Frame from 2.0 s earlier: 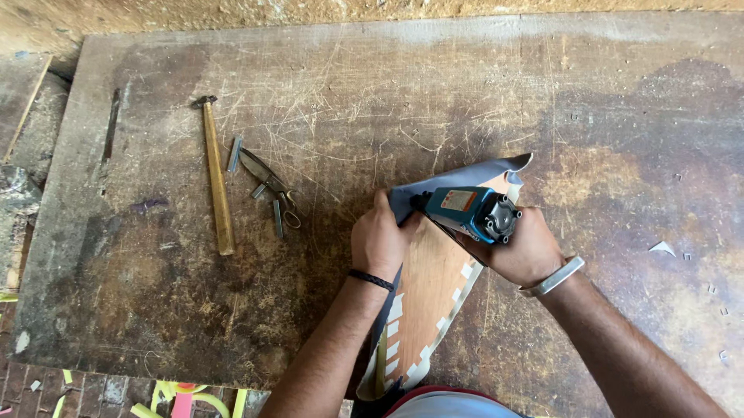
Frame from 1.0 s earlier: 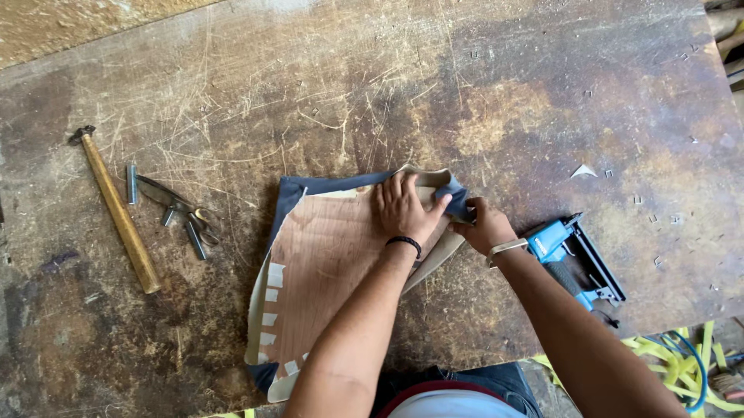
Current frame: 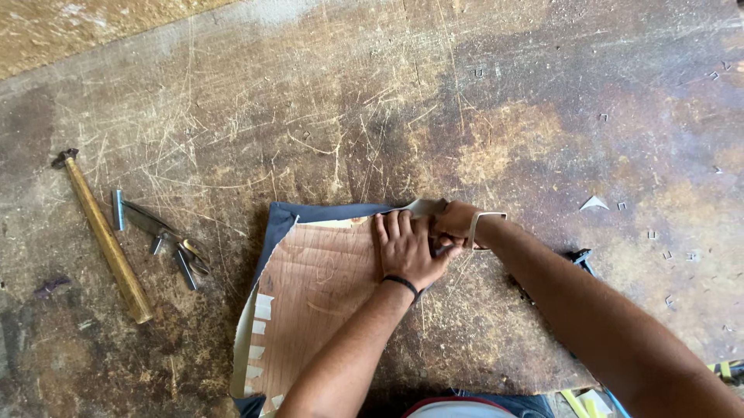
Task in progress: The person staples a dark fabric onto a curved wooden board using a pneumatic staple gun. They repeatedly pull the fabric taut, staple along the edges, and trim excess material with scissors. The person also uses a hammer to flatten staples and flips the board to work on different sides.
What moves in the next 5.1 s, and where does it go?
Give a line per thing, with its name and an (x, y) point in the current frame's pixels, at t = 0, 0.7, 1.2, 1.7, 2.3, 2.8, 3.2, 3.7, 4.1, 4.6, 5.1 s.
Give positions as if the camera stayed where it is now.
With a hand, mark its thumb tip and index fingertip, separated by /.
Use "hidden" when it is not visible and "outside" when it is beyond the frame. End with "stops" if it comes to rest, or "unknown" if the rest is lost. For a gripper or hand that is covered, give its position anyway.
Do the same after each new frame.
curved wooden board with dark fabric cover: (331, 284) (326, 303) (318, 309) (318, 305) (320, 300) (324, 295) (321, 302) (321, 283) (320, 288) (330, 282) (314, 257)
blue pneumatic staple gun: (575, 265) (572, 290) (484, 309) (584, 314) (579, 333) (579, 333) (585, 327) (501, 297) (478, 296) (608, 298) (604, 309)
left hand: (453, 247)/(421, 217) (450, 264)/(444, 263) (441, 267)/(440, 269) (436, 265)/(431, 233) (434, 266)/(447, 274) (430, 262)/(444, 268) (429, 283)/(442, 278) (423, 281)/(441, 262) (427, 282)/(438, 266) (296, 285)/(259, 259) (362, 324)/(361, 331)
right hand: (430, 229)/(434, 239) (546, 320)/(582, 293) (479, 343)/(499, 345) (557, 333)/(599, 303) (454, 287)/(451, 284) (452, 268)/(458, 258) (548, 348)/(593, 320) (495, 319)/(500, 315) (477, 313)/(483, 312) (580, 317)/(615, 279) (480, 335)/(481, 315)

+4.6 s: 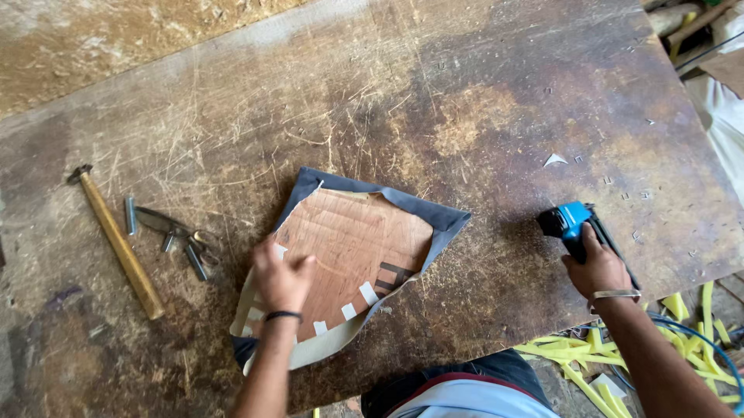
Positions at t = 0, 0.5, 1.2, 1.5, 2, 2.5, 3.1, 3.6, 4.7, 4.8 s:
curved wooden board with dark fabric cover: (339, 255) (322, 238) (328, 248) (321, 241) (305, 243) (306, 244) (306, 259) (307, 260) (398, 264) (434, 262)
blue pneumatic staple gun: (581, 235) (580, 245) (580, 245) (580, 245) (580, 245) (580, 245) (549, 244) (461, 241) (601, 249) (601, 249)
left hand: (309, 260)/(272, 238) (372, 293)/(370, 304) (432, 207)/(410, 183) (436, 205)/(404, 178) (430, 227)/(409, 187) (432, 217)/(421, 200) (420, 212)/(413, 205) (424, 214)/(414, 201) (473, 161)/(458, 172) (481, 147)/(468, 161)
right hand: (561, 258)/(584, 222) (480, 286)/(478, 270) (447, 253)/(455, 232) (440, 232)/(442, 239) (426, 217)/(427, 226) (437, 211)/(430, 216) (532, 262)/(560, 244) (454, 259)/(469, 265) (497, 174)/(485, 179) (508, 155)/(499, 159)

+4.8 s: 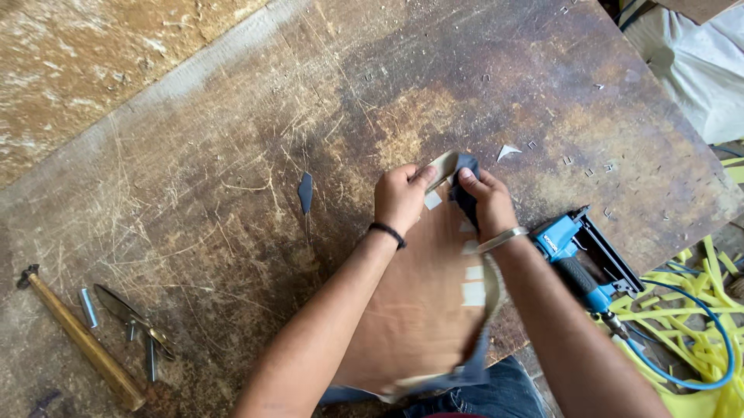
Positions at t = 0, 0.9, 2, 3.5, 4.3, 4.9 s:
curved wooden board with dark fabric cover: (413, 296) (436, 305) (435, 305) (411, 307) (364, 250) (438, 242)
blue pneumatic staple gun: (582, 259) (582, 259) (576, 239) (570, 258) (532, 237) (490, 232)
left hand: (434, 169)/(425, 184) (444, 211)/(450, 215) (487, 211)/(499, 175) (432, 197)/(438, 170) (263, 351)/(279, 336) (392, 286)/(396, 283)
right hand: (464, 171)/(456, 175) (459, 188)/(469, 199) (538, 243)/(576, 219) (550, 292)/(562, 274) (524, 266)/(536, 231) (496, 255)/(501, 229)

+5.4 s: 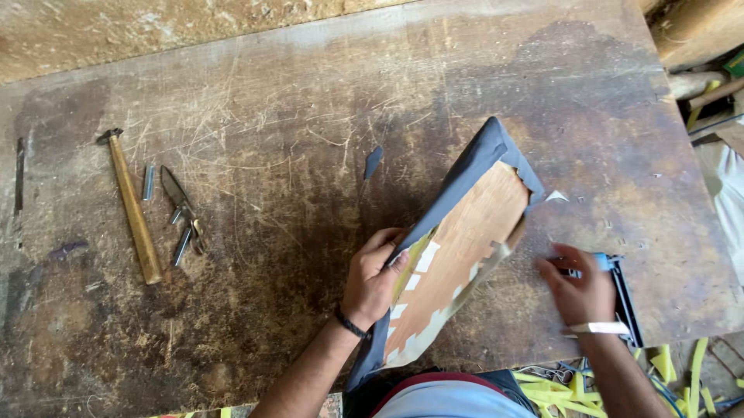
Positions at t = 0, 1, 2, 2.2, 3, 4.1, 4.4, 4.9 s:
curved wooden board with dark fabric cover: (456, 244) (427, 299) (422, 282) (427, 277) (444, 308) (444, 303) (446, 307) (454, 290)
blue pneumatic staple gun: (602, 290) (615, 291) (615, 291) (605, 265) (501, 208) (531, 261) (514, 275) (510, 285)
left hand: (405, 252)/(409, 241) (406, 201)/(440, 179) (413, 220)/(408, 173) (411, 226)/(406, 181) (443, 251)/(450, 210) (433, 237)/(449, 233) (368, 260)/(409, 268) (382, 261)/(414, 262)
right hand: (543, 266)/(555, 249) (451, 212)/(481, 204) (475, 236)/(465, 236) (572, 266)/(602, 255) (502, 237)/(504, 235) (524, 297)/(540, 261) (493, 308)/(504, 285) (405, 267)/(408, 290)

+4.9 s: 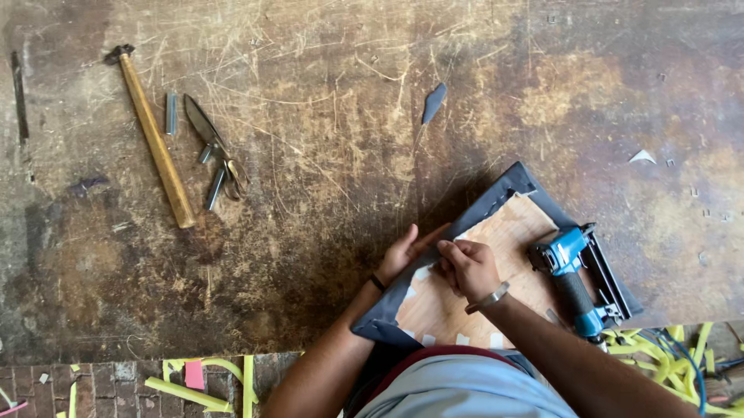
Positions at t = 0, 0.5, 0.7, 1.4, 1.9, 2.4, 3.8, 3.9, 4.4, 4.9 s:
curved wooden board with dark fabric cover: (494, 267) (496, 270) (487, 278) (487, 298) (483, 290) (497, 295) (487, 283) stops
blue pneumatic staple gun: (578, 276) (578, 276) (567, 269) (512, 257) (472, 286) (483, 313) (414, 311) (418, 308) (604, 307) (643, 352)
left hand: (413, 224)/(448, 228) (449, 259)/(460, 231) (448, 272)/(459, 229) (457, 273)/(471, 228) (432, 284)/(450, 247) (426, 316)/(441, 268) (375, 275)/(423, 278) (372, 270)/(422, 278) (386, 289)/(382, 273) (488, 219)/(473, 184)
right hand: (444, 238)/(444, 263) (448, 270)/(448, 291) (543, 295)/(572, 272) (514, 273)/(531, 288) (478, 306)/(500, 315) (486, 342)/(514, 362) (418, 348)/(440, 341) (421, 343)/(443, 339) (577, 327)/(607, 330) (624, 364)/(642, 364)

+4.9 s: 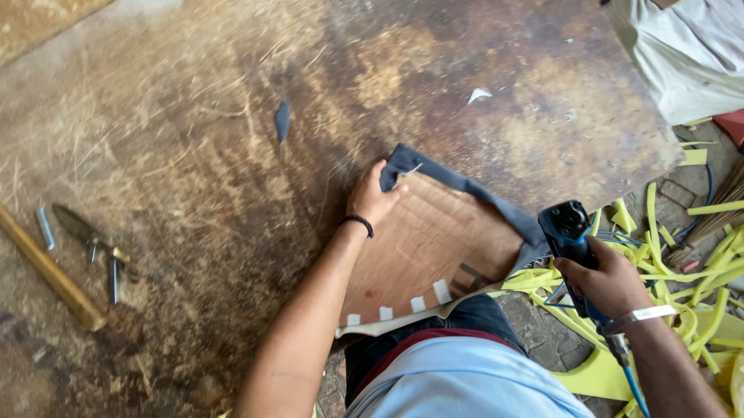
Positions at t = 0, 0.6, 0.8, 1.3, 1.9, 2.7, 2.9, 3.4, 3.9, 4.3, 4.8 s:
curved wooden board with dark fabric cover: (430, 244) (413, 134) (423, 124) (397, 145) (398, 121) (397, 137) (403, 136) (414, 128) (420, 113) (411, 126) (412, 128)
blue pneumatic staple gun: (572, 246) (572, 137) (565, 144) (565, 144) (565, 144) (518, 83) (492, 6) (486, 10) (463, 84) (476, 40) (476, 23)
left hand: (405, 186)/(381, 160) (370, 136)/(337, 125) (398, 146)/(346, 115) (359, 23)/(399, 22) (407, 41)/(407, 27) (406, 53)/(401, 9) (410, 57)/(406, 9) (425, 60)/outside (388, 38)/(401, 37) (398, 77)/(395, 34) (402, 85)/(394, 33)
right hand: (558, 263)/(575, 258) (554, 154)/(568, 118) (476, 108)/(466, 104) (402, 46)/(407, 69) (408, 54)/(412, 76) (505, 94)/(514, 97) (476, 23)/(481, 32) (470, 27)/(476, 38) (464, 110)/(470, 109) (470, 64)/(473, 66) (465, 52)/(477, 61)

